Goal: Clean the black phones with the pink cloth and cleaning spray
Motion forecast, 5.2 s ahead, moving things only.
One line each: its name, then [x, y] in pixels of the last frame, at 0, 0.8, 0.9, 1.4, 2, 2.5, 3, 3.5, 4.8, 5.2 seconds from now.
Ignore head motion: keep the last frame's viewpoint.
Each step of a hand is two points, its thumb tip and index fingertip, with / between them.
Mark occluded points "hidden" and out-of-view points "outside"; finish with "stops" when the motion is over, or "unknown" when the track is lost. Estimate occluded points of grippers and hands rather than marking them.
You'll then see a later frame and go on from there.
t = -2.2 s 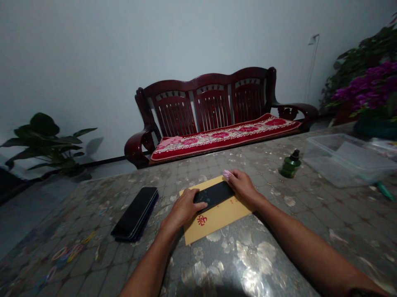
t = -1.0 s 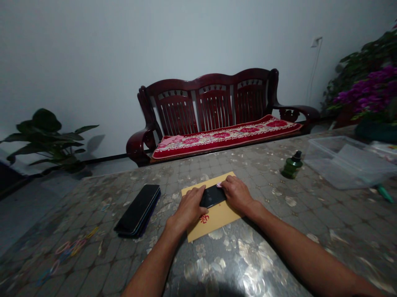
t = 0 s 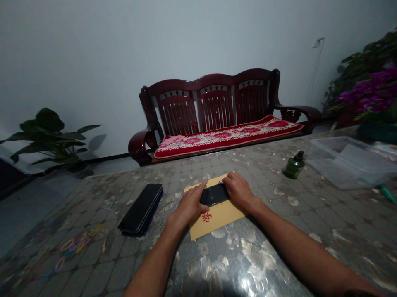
small pink cloth: [221, 182] [205, 193] [208, 192] [208, 198] [213, 196] [217, 193] [230, 179] [235, 183] [233, 186] [231, 182]
left hand: [205, 210]/[207, 182] [204, 210]/[207, 182] [204, 210]/[207, 182] [204, 210]/[206, 182] [204, 210]/[205, 182] [204, 210]/[205, 183] [204, 210]/[205, 183] [204, 209]/[206, 183] [212, 205]/[210, 186] [215, 217]/[212, 193]
right hand: [223, 183]/[221, 185] [210, 195]/[206, 195] [213, 196]/[209, 195] [213, 202]/[210, 202] [219, 202]/[216, 201] [221, 197]/[219, 197] [234, 180]/[233, 182] [234, 184]/[237, 187] [233, 184]/[236, 188] [234, 183]/[234, 185]

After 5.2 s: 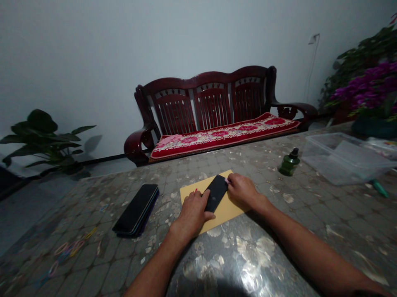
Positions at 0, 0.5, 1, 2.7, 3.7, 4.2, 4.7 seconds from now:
dark smartphone: [214, 194] [214, 194] [213, 193] [208, 183] [211, 185] [214, 192] [215, 191]
small pink cloth: [227, 181] [222, 185] [216, 194] [205, 181] [225, 167] stops
left hand: [212, 217]/[209, 192] [213, 216]/[204, 201] [214, 213]/[204, 202] [201, 196]/[205, 190] unknown
right hand: [230, 182]/[230, 184] [223, 186]/[224, 188] [219, 193]/[220, 196] [211, 187]/[205, 185] [224, 166]/[224, 171] stops

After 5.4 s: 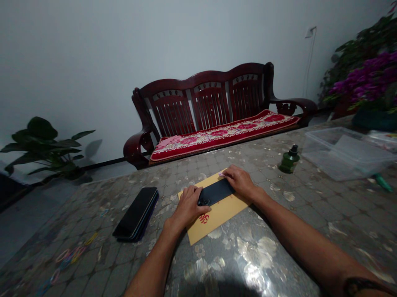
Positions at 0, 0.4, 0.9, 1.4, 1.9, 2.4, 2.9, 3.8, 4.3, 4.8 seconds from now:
small pink cloth: [222, 175] [222, 182] [222, 186] [217, 185] [212, 186] [209, 189] [211, 186] [194, 193] [194, 193] [201, 194]
left hand: [206, 208]/[204, 191] [205, 209]/[203, 188] [205, 209]/[202, 185] [205, 210]/[202, 182] [201, 215]/[198, 183] [201, 213]/[195, 182] stops
right hand: [225, 176]/[222, 176] [227, 183]/[223, 185] [226, 188]/[223, 190] [222, 187]/[217, 188] [217, 188]/[212, 189] [214, 190]/[209, 190] [216, 187]/[210, 188] [200, 195]/[194, 195] [201, 194]/[196, 195] [206, 193]/[202, 196]

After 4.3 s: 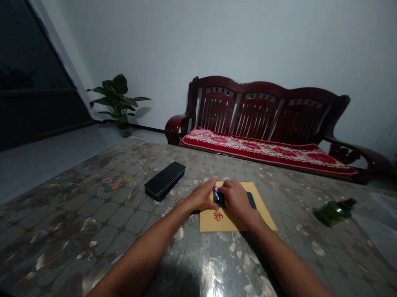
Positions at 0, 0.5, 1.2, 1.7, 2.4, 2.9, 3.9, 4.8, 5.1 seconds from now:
small pink cloth: [216, 189] [222, 193] [221, 194] [221, 198] [232, 201] [231, 203] [243, 197] [232, 196] [245, 193]
left hand: [216, 210]/[220, 178] [216, 210]/[220, 178] [216, 209]/[221, 180] [216, 209]/[221, 180] [216, 210]/[221, 182] [215, 209]/[221, 184] [216, 207]/[223, 183] [220, 208]/[226, 185] [220, 208]/[228, 186]
right hand: [222, 193]/[217, 191] [227, 195]/[221, 195] [222, 200]/[222, 200] [222, 205]/[222, 204] [235, 209]/[231, 206] [235, 210]/[230, 208] [248, 200]/[240, 197] [236, 200]/[230, 198] [246, 197]/[242, 195]

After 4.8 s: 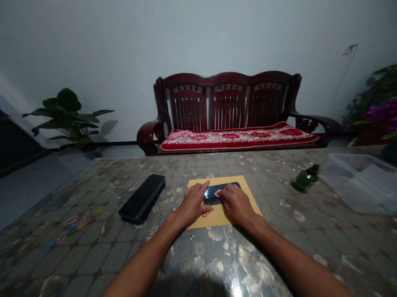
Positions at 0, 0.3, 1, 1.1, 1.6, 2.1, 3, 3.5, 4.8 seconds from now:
dark smartphone: [221, 193] [221, 194] [222, 193] [222, 193] [221, 193] [223, 191] [218, 185] [223, 183] [227, 187]
small pink cloth: [218, 193] [229, 186] [219, 191] [217, 192] [222, 189] [236, 175] [226, 177] [213, 185] [240, 174]
left hand: [208, 208]/[210, 183] [209, 208]/[212, 184] [208, 206]/[211, 183] [208, 206]/[210, 183] [209, 207]/[212, 190] [210, 199]/[210, 192] [208, 191]/[211, 185] [210, 191]/[213, 184] [220, 196]/[225, 184]
right hand: [222, 196]/[217, 195] [231, 189]/[227, 189] [223, 195]/[217, 193] [223, 198]/[216, 194] [228, 193]/[221, 192] [236, 175]/[233, 176] [231, 182]/[224, 179] [217, 193]/[211, 187] [239, 173]/[237, 178]

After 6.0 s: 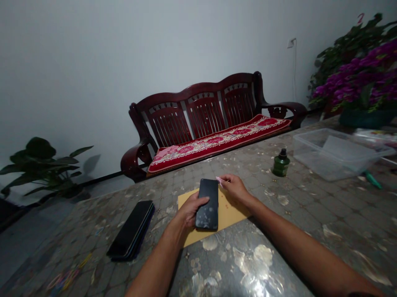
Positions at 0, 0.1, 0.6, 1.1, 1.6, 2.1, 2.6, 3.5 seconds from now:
small pink cloth: [219, 179] [218, 181] [216, 185] [212, 188] [210, 189] [207, 200] [208, 198] [202, 192]
left hand: [212, 200]/[211, 193] [212, 200]/[210, 194] [212, 199]/[208, 189] [207, 209]/[204, 195] [211, 236]/[204, 198] [211, 235]/[204, 199] stops
right hand: [217, 179]/[217, 183] [217, 180]/[216, 185] [215, 185]/[213, 187] [213, 187]/[209, 188] [211, 188]/[208, 190] [211, 201]/[207, 205] [212, 199]/[208, 202] [207, 193]/[203, 197]

